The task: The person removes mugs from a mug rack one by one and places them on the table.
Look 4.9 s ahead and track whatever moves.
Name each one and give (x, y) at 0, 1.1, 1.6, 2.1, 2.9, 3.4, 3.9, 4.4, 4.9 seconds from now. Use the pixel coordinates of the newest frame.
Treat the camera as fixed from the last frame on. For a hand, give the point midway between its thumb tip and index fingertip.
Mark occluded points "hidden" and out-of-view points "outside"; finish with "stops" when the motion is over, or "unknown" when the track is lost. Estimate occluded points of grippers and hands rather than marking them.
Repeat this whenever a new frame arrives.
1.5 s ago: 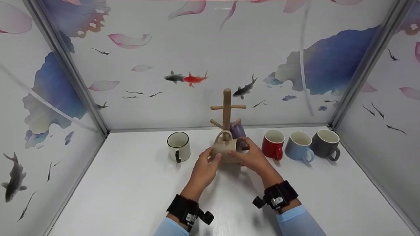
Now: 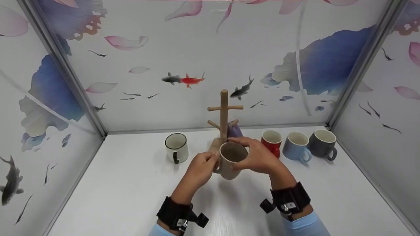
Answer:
beige mug: (232, 161) (194, 136) (157, 130) (146, 141) (150, 149) stops
left hand: (221, 159) (185, 141) (152, 138) (143, 147) (149, 154) (151, 156) (148, 148) (177, 139) (202, 142)
right hand: (233, 153) (222, 150) (222, 152) (222, 153) (211, 163) (213, 161) (217, 158) (230, 148) (240, 143)

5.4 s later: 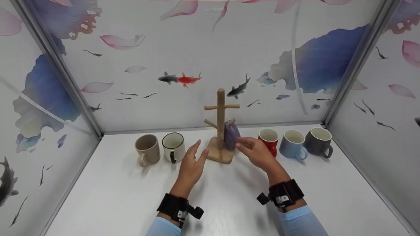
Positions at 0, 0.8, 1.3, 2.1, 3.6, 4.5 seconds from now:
purple mug: (232, 136) (232, 136) (232, 136) (232, 136) (219, 149) (220, 149)
right hand: (239, 143) (243, 115) (230, 93) (221, 95) (219, 98) (240, 108)

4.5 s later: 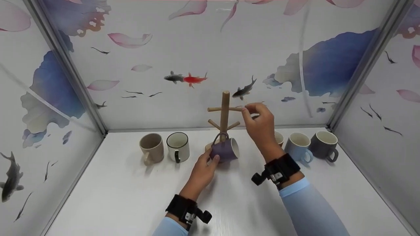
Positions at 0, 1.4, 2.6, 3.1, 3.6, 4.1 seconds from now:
purple mug: (225, 150) (224, 150) (231, 160) (226, 157) (191, 136) (138, 129)
left hand: (218, 152) (216, 150) (222, 155) (216, 155) (182, 139) (135, 137)
right hand: (246, 110) (234, 145) (231, 156) (229, 152) (223, 156) (220, 161)

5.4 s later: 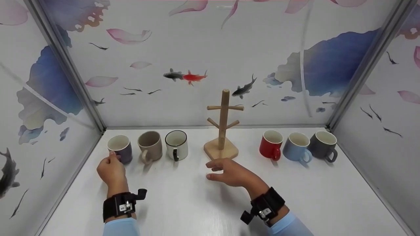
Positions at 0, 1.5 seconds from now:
left hand: (121, 155) (119, 142)
right hand: (209, 172) (227, 159)

